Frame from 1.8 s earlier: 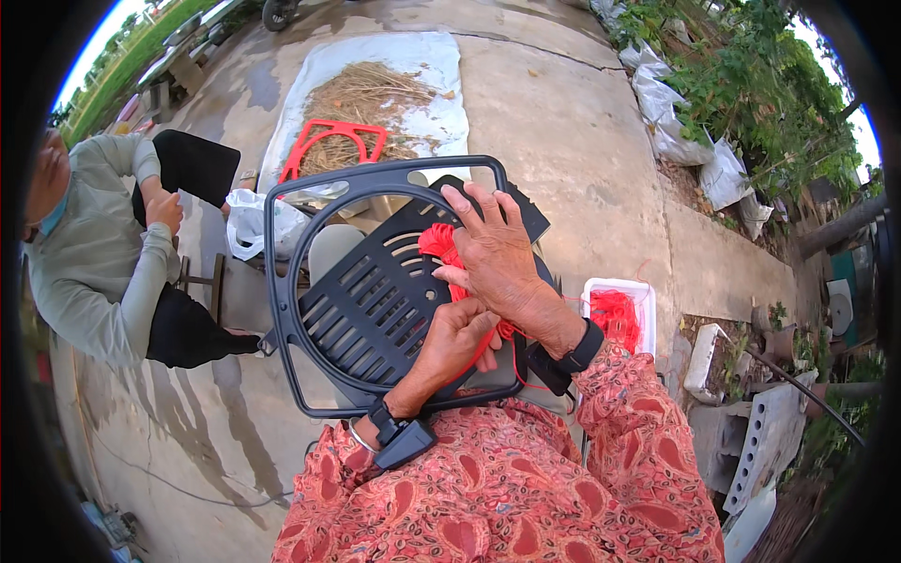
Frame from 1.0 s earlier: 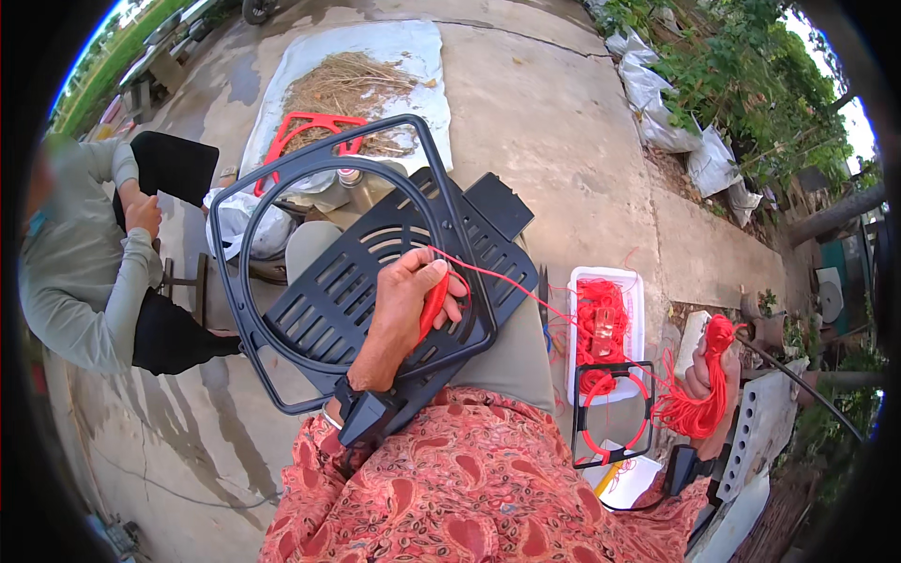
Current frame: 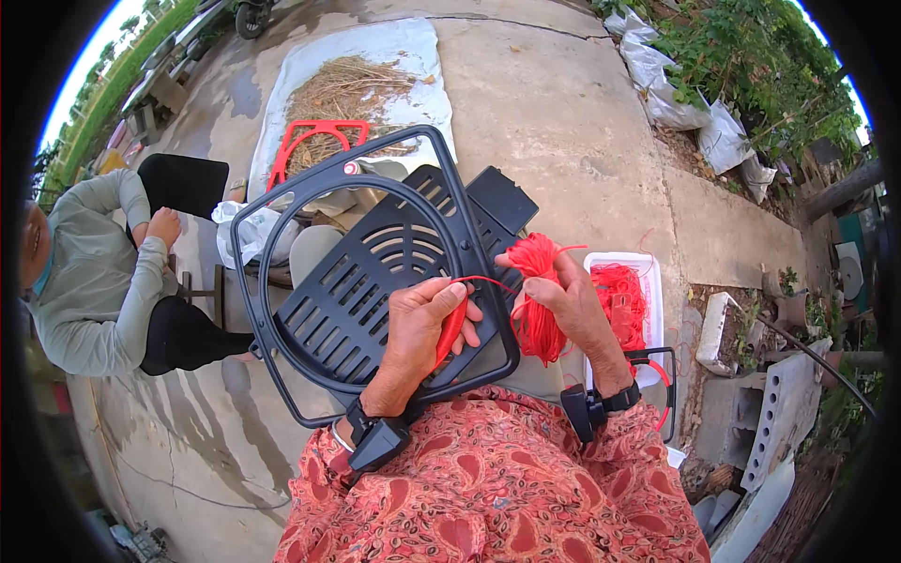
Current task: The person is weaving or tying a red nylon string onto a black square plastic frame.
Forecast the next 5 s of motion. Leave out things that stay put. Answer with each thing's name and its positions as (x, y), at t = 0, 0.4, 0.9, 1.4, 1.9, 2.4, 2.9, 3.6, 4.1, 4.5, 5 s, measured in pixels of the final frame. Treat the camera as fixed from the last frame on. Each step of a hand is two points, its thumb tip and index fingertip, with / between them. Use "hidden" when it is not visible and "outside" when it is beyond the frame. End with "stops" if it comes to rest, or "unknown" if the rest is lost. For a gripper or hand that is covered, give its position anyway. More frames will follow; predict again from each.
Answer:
black square plastic frame with inner ring: (372, 279) (376, 269) (376, 282) (380, 287) (355, 257) (330, 253) (326, 252) (340, 281) (373, 266) (366, 275) (363, 284)
bundle of red nylon string: (538, 296) (563, 322) (568, 329) (573, 329) (599, 321) (470, 329) (462, 322) (478, 335) (460, 303) (465, 261) (444, 270)
left hand: (459, 284)/(472, 292) (462, 287)/(471, 297) (459, 299)/(464, 308) (463, 306)/(471, 318) (445, 276)/(456, 293) (436, 267)/(434, 277) (442, 261)/(438, 264) (448, 294)/(444, 297) (475, 317)/(475, 313) (470, 307)/(473, 316) (472, 309)/(476, 317)
right hand: (534, 288)/(528, 263) (550, 309)/(553, 283) (565, 313)/(564, 290) (567, 314)/(568, 288) (591, 300)/(595, 293) (474, 337)/(482, 312) (468, 316)/(472, 295) (470, 260)/(478, 271) (438, 258)/(449, 266) (473, 180)/(467, 185) (447, 206)/(435, 207)

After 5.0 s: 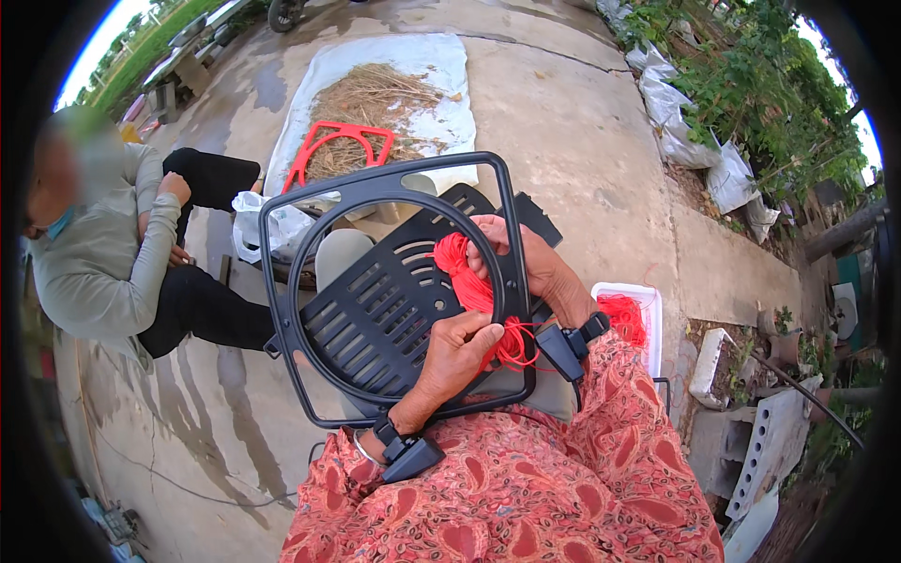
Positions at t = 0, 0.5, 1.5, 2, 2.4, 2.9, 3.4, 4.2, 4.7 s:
black square plastic frame with inner ring: (396, 293) (396, 295) (391, 284) (389, 273) (381, 276) (389, 287) (377, 282) (392, 295) (412, 297)
bundle of red nylon string: (474, 287) (468, 281) (722, 382) (717, 404) (609, 346) (523, 350) (510, 353) (512, 357) (589, 274)
left hand: (500, 326)/(502, 335) (499, 319)/(497, 333) (488, 293)/(490, 302) (483, 288)/(484, 289) (468, 279)/(475, 291) (502, 292)/(492, 305) (484, 286)/(471, 298) (496, 305)/(482, 324) (505, 314)/(494, 338)
right hand: (485, 226)/(471, 226) (461, 279)/(478, 248) (749, 351)/(729, 354) (732, 373)/(725, 380) (610, 334)/(603, 310) (519, 354)/(525, 329) (510, 348)/(517, 321) (515, 279)/(511, 295) (623, 254)/(598, 250)

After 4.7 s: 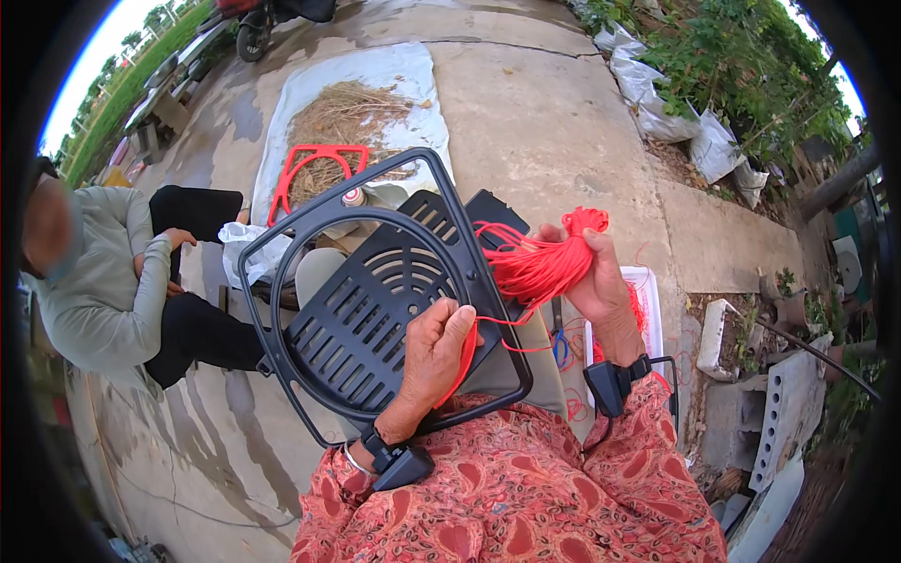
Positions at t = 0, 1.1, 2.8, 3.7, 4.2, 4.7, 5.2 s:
black square plastic frame with inner ring: (377, 304) (394, 311) (407, 326) (408, 328) (412, 321) (415, 325) (418, 303)
bundle of red nylon string: (552, 259) (544, 358) (550, 350) (554, 351) (558, 370) (559, 377) (559, 360)
left hand: (468, 309)/(462, 333) (470, 314)/(475, 332) (493, 354)/(493, 359) (500, 357)/(507, 374) (496, 351)/(506, 373) (490, 356)/(501, 375) (488, 340)/(496, 365)
right hand: (584, 235)/(559, 235) (524, 346)/(525, 355) (517, 350)/(533, 346) (527, 350)/(535, 343) (538, 368)/(533, 364) (540, 374)/(541, 368) (538, 356)/(534, 349)

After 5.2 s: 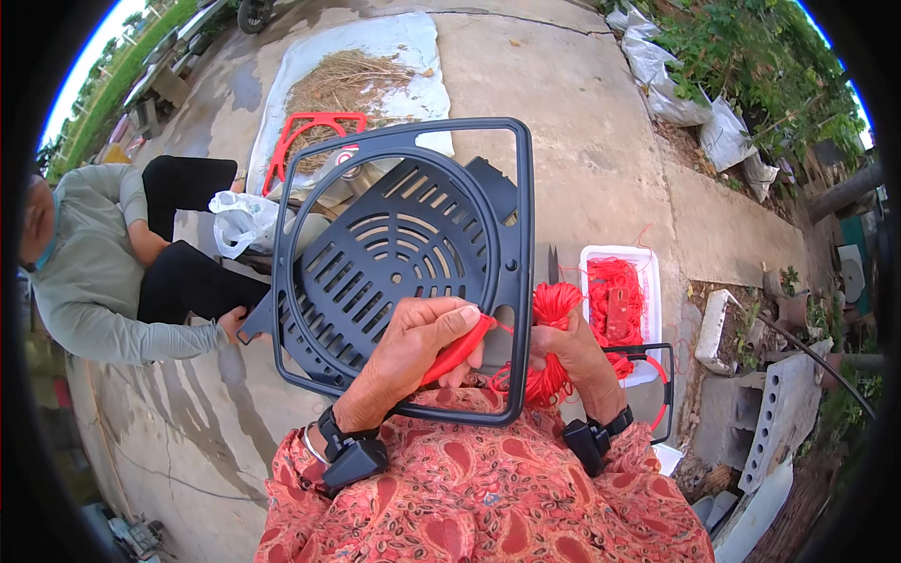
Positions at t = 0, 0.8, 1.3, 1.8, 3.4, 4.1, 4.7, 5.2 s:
black square plastic frame with inner ring: (400, 267) (365, 245) (354, 239) (358, 245) (340, 251) (336, 244) (310, 239) (311, 246)
bundle of red nylon string: (550, 338) (512, 329) (502, 288) (426, 238) (708, 372) (481, 332) (447, 308) (448, 310)
left hand: (472, 310)/(481, 339) (461, 302)/(462, 324) (455, 303)/(451, 323) (459, 303)/(446, 322) (443, 261)/(449, 271) (441, 270)/(443, 270) (427, 262)/(423, 252) (421, 270)/(417, 262)
right hand: (527, 332)/(524, 324) (463, 290)/(468, 292) (456, 244)/(460, 228) (514, 183)/(501, 181) (717, 354)/(710, 353) (488, 347)/(498, 318) (456, 312)/(462, 294) (462, 225)/(467, 232)

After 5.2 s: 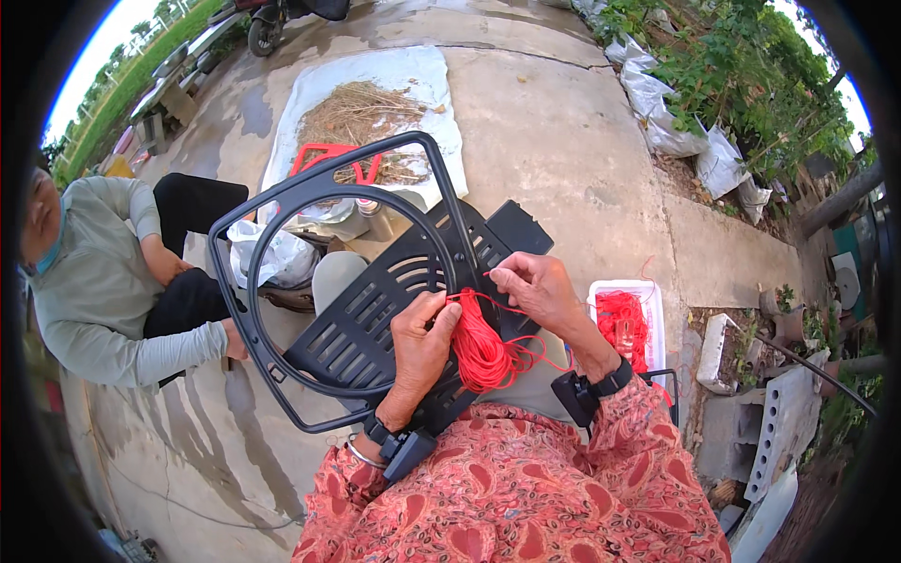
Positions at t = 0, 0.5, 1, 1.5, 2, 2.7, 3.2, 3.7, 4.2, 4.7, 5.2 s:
black square plastic frame with inner ring: (352, 284) (372, 283) (381, 296) (380, 294) (392, 293) (386, 299) (386, 297) (382, 297) (384, 296) (365, 291) (349, 259)
bundle of red nylon string: (481, 346) (475, 313) (442, 291) (546, 293) (706, 383) (675, 390) (673, 385) (548, 333) (556, 342) (538, 373) (486, 313)
left hand: (457, 310)/(452, 302) (482, 337)/(477, 326) (480, 333)/(480, 339) (479, 321)/(483, 336) (490, 323)/(497, 334) (478, 317)/(481, 325) (473, 309)/(482, 319) (473, 313)/(480, 330) (474, 314)/(482, 325) (467, 310)/(470, 319) (481, 295)/(476, 290)
right hand: (495, 270)/(498, 276) (468, 244)/(470, 253) (431, 270)/(454, 259) (569, 256)/(542, 237) (713, 369)/(708, 362) (664, 383)/(667, 369) (667, 373)/(670, 362) (529, 328)/(533, 305) (535, 333)/(535, 324) (535, 388)/(532, 352) (479, 327)/(494, 302)

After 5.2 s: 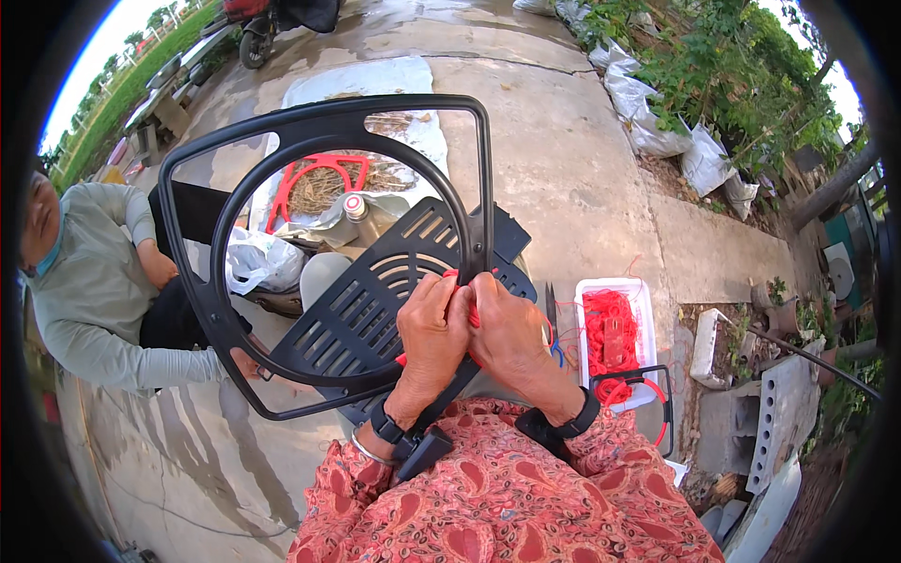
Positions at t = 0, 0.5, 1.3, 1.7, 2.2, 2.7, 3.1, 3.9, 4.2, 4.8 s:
black square plastic frame with inner ring: (335, 256) (342, 255) (348, 282) (358, 289) (365, 294) (369, 305) (373, 306) (376, 285) (372, 283) (361, 283)
bundle of red nylon string: (469, 307) (469, 324) (476, 349) (442, 284) (475, 280) (428, 276) (408, 268) (683, 383) (651, 361) (481, 358)
left hand: (464, 289)/(459, 284) (458, 283)/(452, 277) (456, 310)/(449, 308) (461, 318)/(455, 315) (466, 322)/(460, 322) (465, 326)/(467, 338) (467, 325)/(470, 336) (459, 303)/(462, 302) stops
right hand: (463, 321)/(477, 296) (468, 298)/(473, 288) (461, 292)/(468, 299) (449, 229)/(444, 235) (491, 234)/(495, 239) (440, 250)/(455, 240) (415, 271)/(417, 245) (690, 354)/(687, 358) (660, 341)/(660, 337) (476, 364)/(491, 344)

